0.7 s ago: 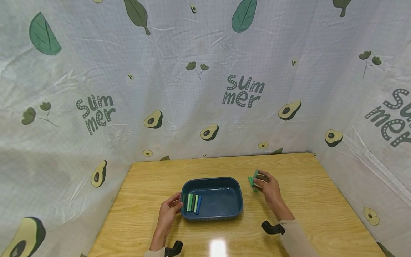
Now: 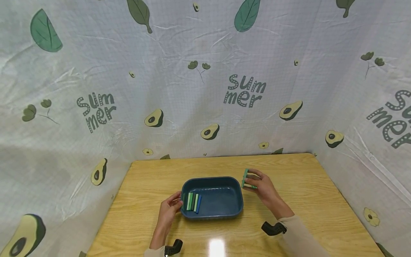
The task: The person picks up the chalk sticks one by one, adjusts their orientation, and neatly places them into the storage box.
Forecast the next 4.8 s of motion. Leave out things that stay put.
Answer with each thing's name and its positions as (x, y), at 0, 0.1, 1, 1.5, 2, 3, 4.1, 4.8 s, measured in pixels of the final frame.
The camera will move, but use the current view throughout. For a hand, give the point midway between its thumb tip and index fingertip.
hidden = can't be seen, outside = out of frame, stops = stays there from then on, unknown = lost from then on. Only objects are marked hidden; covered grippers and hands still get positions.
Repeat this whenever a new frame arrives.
dark green chalk stick: (245, 178) (243, 178) (225, 187) (215, 193) (210, 199) (207, 203) stops
right hand: (244, 174) (242, 174) (223, 182) (213, 189) (208, 195) (207, 197) (222, 180) (240, 174)

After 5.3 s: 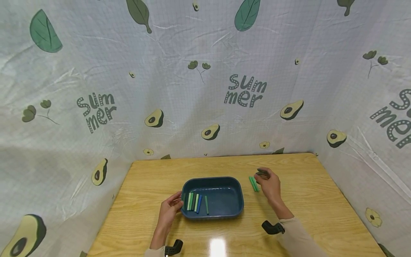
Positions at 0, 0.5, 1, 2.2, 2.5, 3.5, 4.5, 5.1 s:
right hand: (253, 171) (256, 175) (256, 179) (254, 183) (254, 183) (258, 181) (259, 178) (255, 175)

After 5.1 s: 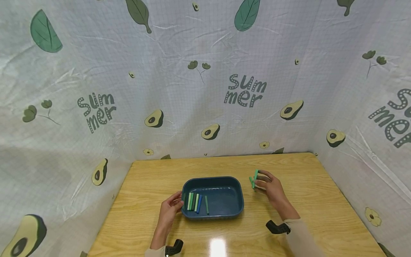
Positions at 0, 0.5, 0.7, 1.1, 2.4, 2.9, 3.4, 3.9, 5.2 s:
bright green chalk stick: (255, 179) (248, 178) (244, 179) (238, 182) (215, 196) (213, 198) (209, 203) stops
right hand: (255, 175) (247, 175) (243, 176) (237, 178) (213, 192) (211, 195) (212, 198) (213, 192) (237, 174)

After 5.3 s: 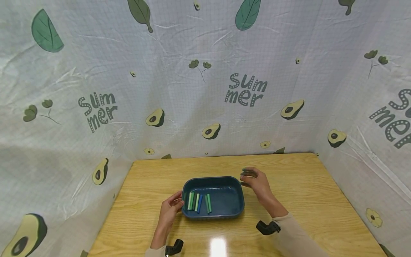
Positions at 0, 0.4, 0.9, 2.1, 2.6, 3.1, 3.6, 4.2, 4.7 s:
right hand: (239, 173) (246, 171) (252, 173) (255, 181) stops

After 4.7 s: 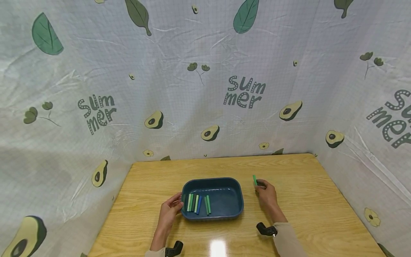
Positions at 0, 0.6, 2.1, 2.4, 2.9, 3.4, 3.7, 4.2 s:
light green chalk stick: (255, 181) (255, 183) (240, 181) (233, 185) (224, 191) (219, 196) (216, 200) (215, 203)
right hand: (254, 183) (254, 179) (239, 178) (232, 180) (223, 186) (217, 191) (214, 196) (214, 199)

